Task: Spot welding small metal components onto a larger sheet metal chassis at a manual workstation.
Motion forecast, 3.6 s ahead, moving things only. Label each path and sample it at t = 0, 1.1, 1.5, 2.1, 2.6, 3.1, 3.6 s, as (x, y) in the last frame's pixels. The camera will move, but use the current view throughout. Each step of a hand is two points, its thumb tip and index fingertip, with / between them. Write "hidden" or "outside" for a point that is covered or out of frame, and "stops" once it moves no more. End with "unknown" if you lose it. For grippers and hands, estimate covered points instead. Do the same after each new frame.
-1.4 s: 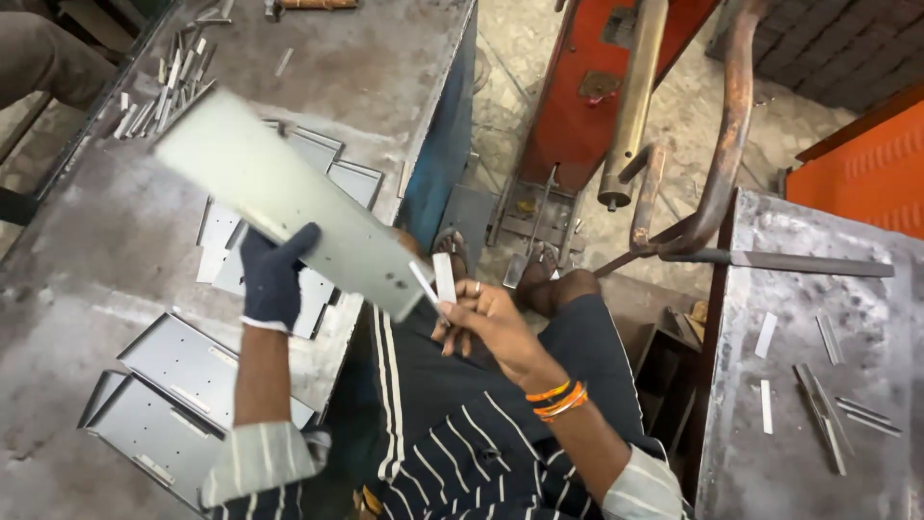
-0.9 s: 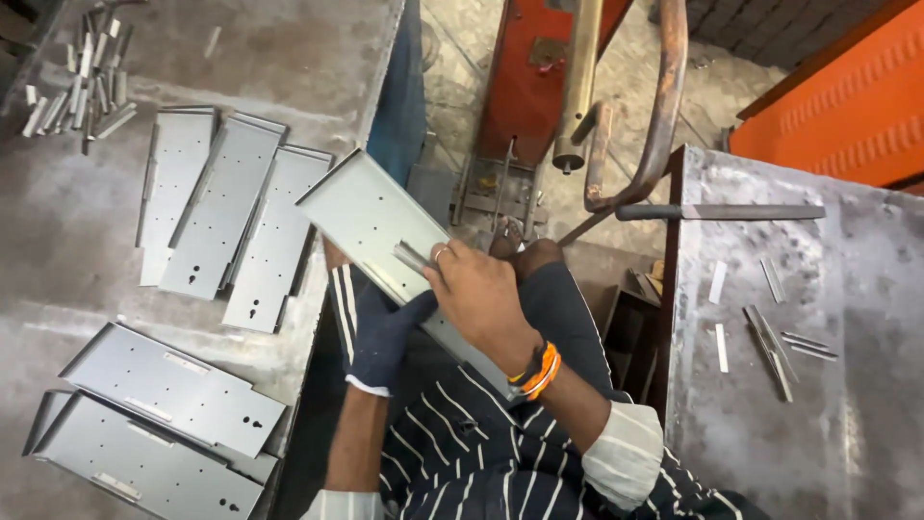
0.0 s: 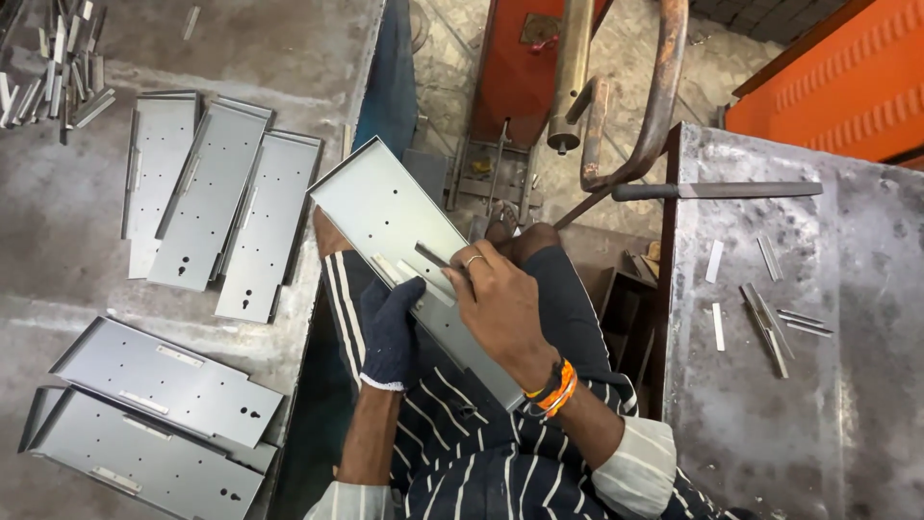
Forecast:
grey sheet metal chassis panel: (422, 272) (480, 262) (542, 260) (560, 268) (558, 210) (553, 201) (559, 211)
small shiny metal strip: (419, 279) (508, 229) (591, 221) (606, 227) (606, 173) (600, 155) (607, 175)
thin dark metal bar: (436, 259) (528, 253) (606, 262) (618, 258) (616, 238) (612, 236) hidden
left hand: (413, 282)/(419, 265) (465, 271)/(469, 256) (545, 274)/(532, 232) (558, 265)/(550, 228) (557, 203)/(547, 166) (556, 182)/(548, 144) (538, 216)/(530, 182)
right hand: (446, 271)/(456, 269) (522, 254)/(529, 235) (597, 251)/(613, 222) (606, 248)/(620, 274) (613, 251)/(625, 201) (603, 233)/(614, 217) (592, 240)/(614, 261)

